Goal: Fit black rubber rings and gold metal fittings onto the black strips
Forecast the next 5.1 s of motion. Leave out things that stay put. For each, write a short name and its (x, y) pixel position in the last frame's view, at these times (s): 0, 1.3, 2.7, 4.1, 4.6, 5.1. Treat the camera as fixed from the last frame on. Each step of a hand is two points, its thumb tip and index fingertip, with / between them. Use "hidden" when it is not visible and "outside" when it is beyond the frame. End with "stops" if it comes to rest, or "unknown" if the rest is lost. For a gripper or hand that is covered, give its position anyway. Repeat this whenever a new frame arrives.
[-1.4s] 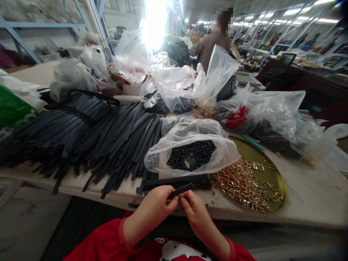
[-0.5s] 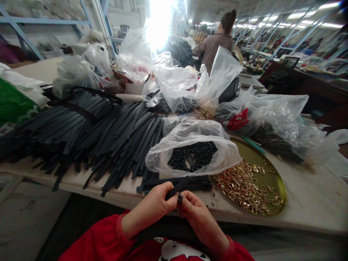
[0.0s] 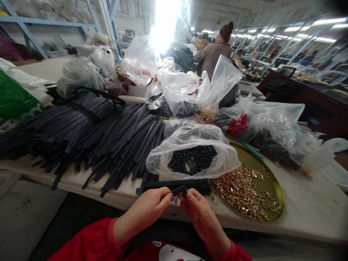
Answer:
black strip: (177, 191) (185, 194) (180, 185) (180, 190) (180, 191) (183, 191)
left hand: (172, 195)/(168, 208) (183, 202)/(181, 204) (185, 193)/(182, 198) (180, 198)/(180, 203) (181, 199)/(183, 203) (179, 197)/(178, 206)
right hand: (187, 192)/(186, 197) (176, 200)/(177, 193) (187, 192)/(184, 191) (189, 201)/(186, 181) (183, 208)/(181, 186) (192, 196)/(190, 194)

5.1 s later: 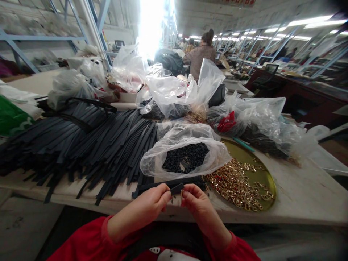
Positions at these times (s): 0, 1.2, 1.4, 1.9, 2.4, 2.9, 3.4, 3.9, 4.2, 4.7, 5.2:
black strip: (175, 189) (182, 191) (182, 192) (184, 196) (168, 185) (171, 175) (167, 183) (174, 186) (171, 194) (170, 185) (170, 186)
gold metal fitting: (182, 193) (176, 194) (176, 196) (177, 198) hidden hidden hidden hidden hidden hidden hidden
black rubber ring: hidden hidden hidden hidden hidden (184, 159) (174, 182) (183, 187) (180, 194) (177, 183) (175, 184)
left hand: (171, 195)/(171, 204) (180, 197)/(176, 202) (181, 201)/(176, 203) (176, 203)/(173, 209) (175, 186)/(178, 188) (171, 178)/(172, 179) (171, 185)/(171, 187) (172, 186)/(169, 194) (168, 197)/(168, 205) (168, 187)/(166, 197) (168, 187)/(167, 197)
right hand: (184, 193)/(183, 191) (181, 191)/(179, 196) (181, 191)/(181, 198) (178, 198)/(180, 200) (187, 162)/(186, 166) (187, 160)/(184, 161) (170, 183)/(175, 184) (183, 186)/(186, 184) (180, 194)/(181, 193) (175, 186)/(178, 183) (177, 185)/(175, 179)

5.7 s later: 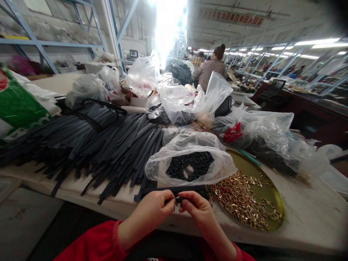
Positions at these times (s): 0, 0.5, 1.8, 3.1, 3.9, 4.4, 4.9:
black strip: (174, 200) (176, 205) (168, 208) (175, 233) (188, 196) (174, 198) hidden
gold metal fitting: (178, 198) (181, 210) (180, 212) (192, 219) hidden hidden hidden
black rubber ring: (181, 200) hidden hidden (180, 224) hidden hidden hidden
left hand: (174, 200)/(172, 210) (177, 205)/(177, 213) (176, 212)/(174, 208) (181, 221)/(178, 238) (170, 191)/(169, 194) (147, 155)/(144, 154) (163, 191)/(161, 194)
right hand: (182, 201)/(179, 196) (183, 208)/(181, 202) (179, 214)/(181, 217) (184, 218)/(181, 223) (201, 200)/(206, 191) (191, 205)/(194, 193) (186, 210)/(188, 193)

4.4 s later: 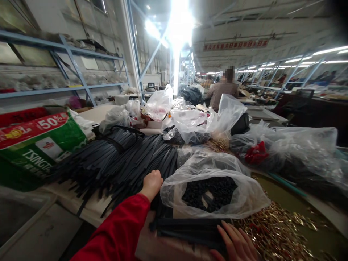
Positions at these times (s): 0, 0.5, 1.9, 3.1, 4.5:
black strip: hidden (128, 247) (177, 248) (198, 232) hidden
black rubber ring: hidden hidden (213, 196) (201, 229) hidden
left hand: (163, 177)/(160, 176) (181, 221)/(179, 226) (195, 228)/(200, 227) (204, 236)/(200, 254) unknown
right hand: (215, 246)/(217, 228) (209, 251)/(210, 228) (211, 198)/(214, 198) (205, 231)/(204, 225) outside

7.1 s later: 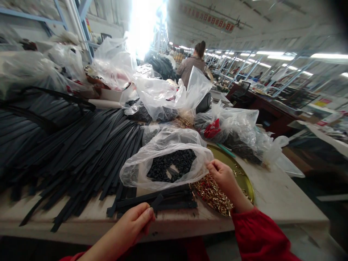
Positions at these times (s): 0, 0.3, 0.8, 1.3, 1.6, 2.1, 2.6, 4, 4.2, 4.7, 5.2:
black strip: (154, 205) (162, 211) (169, 214) (155, 204) (158, 203) (162, 212) (157, 211) (155, 221) (154, 222) (154, 220) (159, 223)
gold metal fitting: hidden hidden (193, 189) (165, 209) (167, 213) (165, 212) (164, 210) (162, 221) (161, 223) (161, 221) hidden
left hand: (156, 207)/(152, 221) (165, 217)/(158, 229) (173, 220)/(168, 231) (162, 208)/(158, 217) (164, 207)/(160, 218) (170, 216)/(169, 218) (164, 216)/(166, 220) (161, 225)/(162, 232) (160, 226)/(160, 231) (159, 225)/(161, 230) (161, 230)/(164, 232)
right hand: (206, 165)/(207, 171) (207, 185)/(205, 184) (195, 190)/(192, 194) (165, 210)/(161, 207) (169, 212)/(161, 207) (169, 209)/(168, 206) (164, 211)/(162, 210) (163, 222)/(163, 229) (163, 228)/(161, 232) (162, 225)/(162, 229) (165, 224)/(162, 222)

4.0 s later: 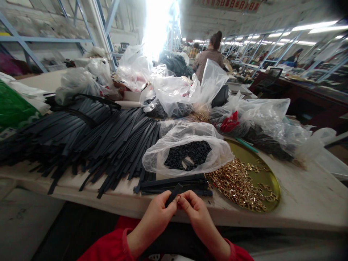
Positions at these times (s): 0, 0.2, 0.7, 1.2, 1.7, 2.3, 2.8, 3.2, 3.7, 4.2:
black strip: (172, 196) (172, 198) (171, 197) (176, 199) (175, 198) (174, 195) (172, 194) (179, 195) stops
gold metal fitting: (178, 198) (177, 199) (177, 198) hidden hidden (179, 196) (182, 193) (184, 190) (178, 194) (176, 197)
right hand: (179, 198)/(179, 205) (179, 203)/(178, 207) (178, 201)/(178, 205) (181, 200)/(178, 199) (182, 201)/(178, 198) (180, 199)/(178, 198) (179, 201)/(177, 198) (188, 190)/(186, 185) (181, 195)/(182, 197) (181, 194)/(180, 201)

